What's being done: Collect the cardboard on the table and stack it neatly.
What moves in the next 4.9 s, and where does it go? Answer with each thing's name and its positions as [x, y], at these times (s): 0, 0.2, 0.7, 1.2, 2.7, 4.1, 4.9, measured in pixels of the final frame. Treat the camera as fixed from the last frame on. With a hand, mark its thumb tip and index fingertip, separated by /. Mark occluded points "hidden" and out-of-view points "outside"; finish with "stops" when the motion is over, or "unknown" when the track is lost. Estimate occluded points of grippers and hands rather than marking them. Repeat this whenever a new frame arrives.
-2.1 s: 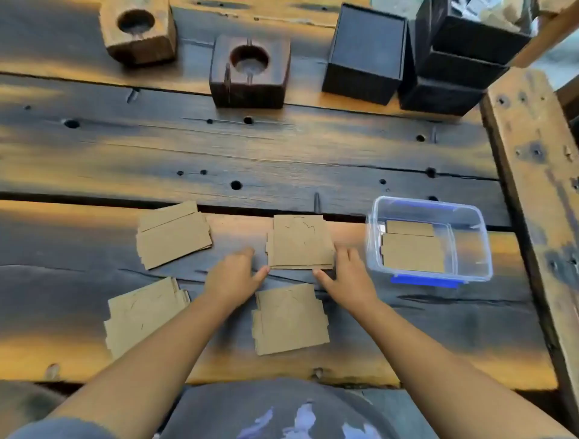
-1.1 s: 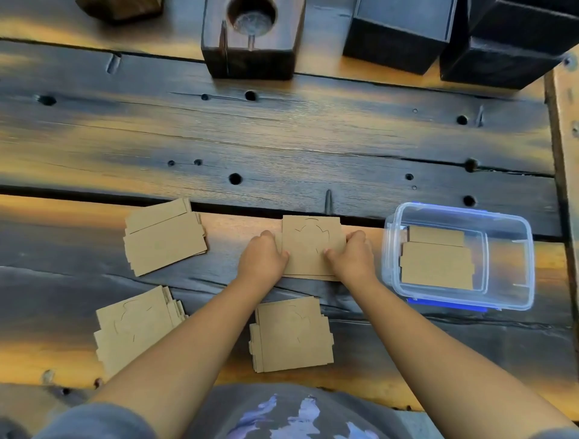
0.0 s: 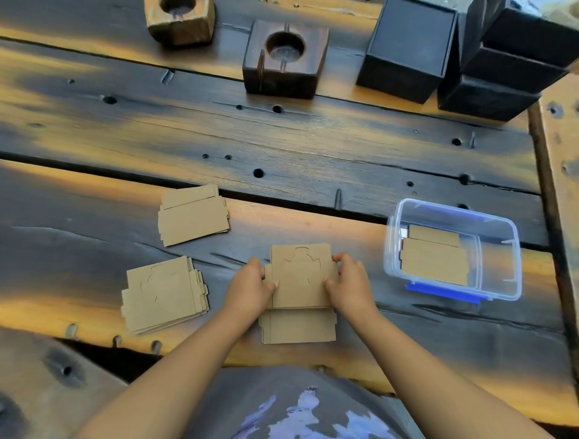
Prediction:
stack of brown cardboard blanks: [301, 276] [299, 298] [299, 312] [298, 313] [158, 287] [155, 294] [178, 221]
left hand: [275, 280]/[261, 278] [274, 304]/[258, 301] [276, 317]/[260, 313] [274, 317]/[257, 313] [146, 299]/[118, 301] [149, 301]/[137, 297] [167, 233]/[153, 225]
right hand: [330, 280]/[331, 258] [330, 300]/[329, 278] [332, 315]/[333, 291] [325, 316]/[333, 301] [196, 284]/[207, 276] [181, 291]/[201, 279] [202, 223]/[222, 214]

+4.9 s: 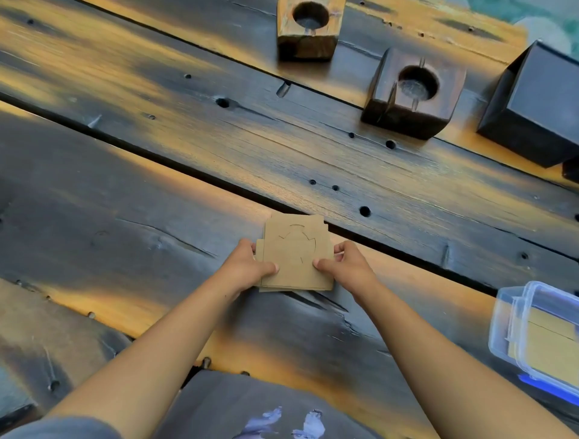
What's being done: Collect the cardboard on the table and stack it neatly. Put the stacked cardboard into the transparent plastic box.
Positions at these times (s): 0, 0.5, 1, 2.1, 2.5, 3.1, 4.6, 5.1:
stack of brown cardboard blanks: [295, 256] [298, 241] [298, 240] [359, 318] [474, 399] outside [546, 343] [541, 345]
left hand: [278, 264]/[262, 250] [284, 250]/[267, 235] [279, 249]/[261, 234] [344, 324]/[327, 307] [471, 419]/[445, 395] outside/[553, 377] [566, 353]/[535, 320] [555, 354]/[525, 324]
right hand: [314, 261]/[332, 253] [313, 246]/[332, 237] [315, 241]/[333, 230] [380, 337]/[396, 329] [521, 432]/[527, 416] outside outside [578, 357]/outside

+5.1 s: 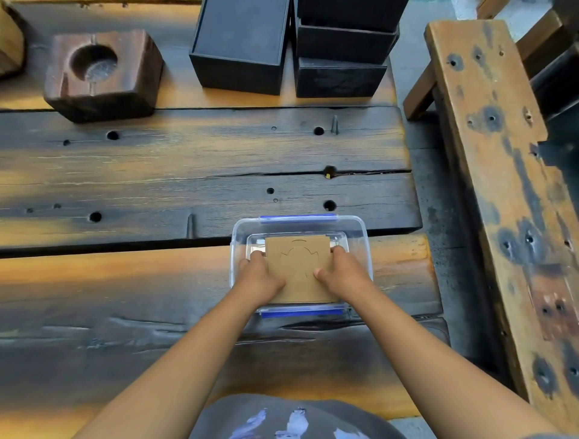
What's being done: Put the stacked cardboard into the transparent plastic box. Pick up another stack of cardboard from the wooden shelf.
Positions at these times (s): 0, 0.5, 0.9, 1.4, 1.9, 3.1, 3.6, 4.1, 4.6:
left hand: [283, 278]/[267, 259] [279, 284]/[265, 263] [271, 297]/[272, 278] [315, 390]/[334, 383] outside unknown
right hand: [314, 269]/[326, 256] [325, 279]/[341, 253] [325, 290]/[334, 274] outside/[395, 438] outside unknown

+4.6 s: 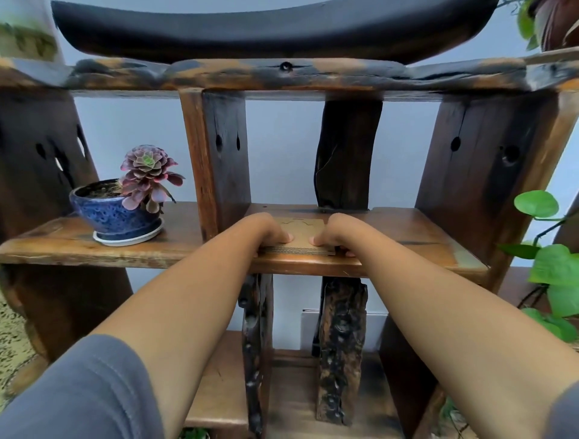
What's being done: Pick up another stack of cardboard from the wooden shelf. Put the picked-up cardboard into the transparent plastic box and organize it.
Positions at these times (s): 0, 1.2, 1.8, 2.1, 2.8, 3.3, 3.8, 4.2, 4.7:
stack of brown cardboard blanks: [300, 234] [344, 421] outside outside hidden hidden hidden hidden hidden
left hand: [294, 239]/[268, 241] outside/[294, 429] outside outside unknown
right hand: [310, 242]/[330, 236] outside outside outside unknown

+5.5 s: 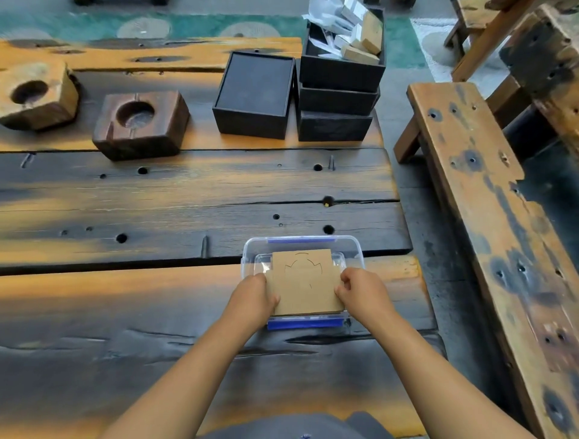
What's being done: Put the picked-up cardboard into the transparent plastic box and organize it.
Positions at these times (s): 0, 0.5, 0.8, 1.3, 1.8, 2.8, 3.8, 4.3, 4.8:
stack of brown cardboard blanks: [304, 281] [304, 284] [304, 284] [303, 284] [303, 286] [305, 287] [306, 291] [305, 295] [305, 296]
left hand: [278, 293]/[266, 292] [276, 299]/[267, 291] [284, 286]/[271, 271] [295, 289]/[285, 279] [298, 293]/[288, 280] [301, 292]/[288, 277] [288, 305]/[276, 285] [293, 307]/[281, 292] [289, 308]/[282, 291]
right hand: [342, 286]/[343, 292] [334, 298]/[341, 291] [324, 289]/[335, 267] [311, 290]/[318, 272] [312, 288]/[317, 274] [312, 286]/[316, 271] [314, 295]/[326, 280] [313, 299]/[322, 287] [317, 302]/[328, 286]

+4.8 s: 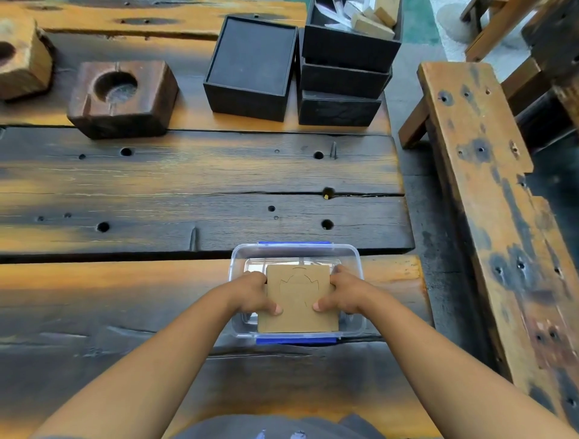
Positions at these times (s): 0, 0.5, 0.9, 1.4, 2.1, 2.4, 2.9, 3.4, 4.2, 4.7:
left hand: [281, 312]/[275, 291] [285, 309]/[270, 292] [286, 305]/[271, 293] [288, 305]/[275, 290] [283, 304]/[273, 292] [282, 311]/[274, 304] [282, 311]/[275, 302] [283, 315]/[272, 304] [285, 315]/[274, 305] [284, 312]/[272, 295]
right hand: [312, 306]/[324, 286] [311, 303]/[323, 275] [310, 297]/[327, 274] [312, 296]/[329, 285] [311, 296]/[323, 287] [308, 304]/[323, 298] [309, 306]/[321, 301] [307, 306]/[324, 301] [309, 308]/[322, 302] [306, 299]/[323, 284]

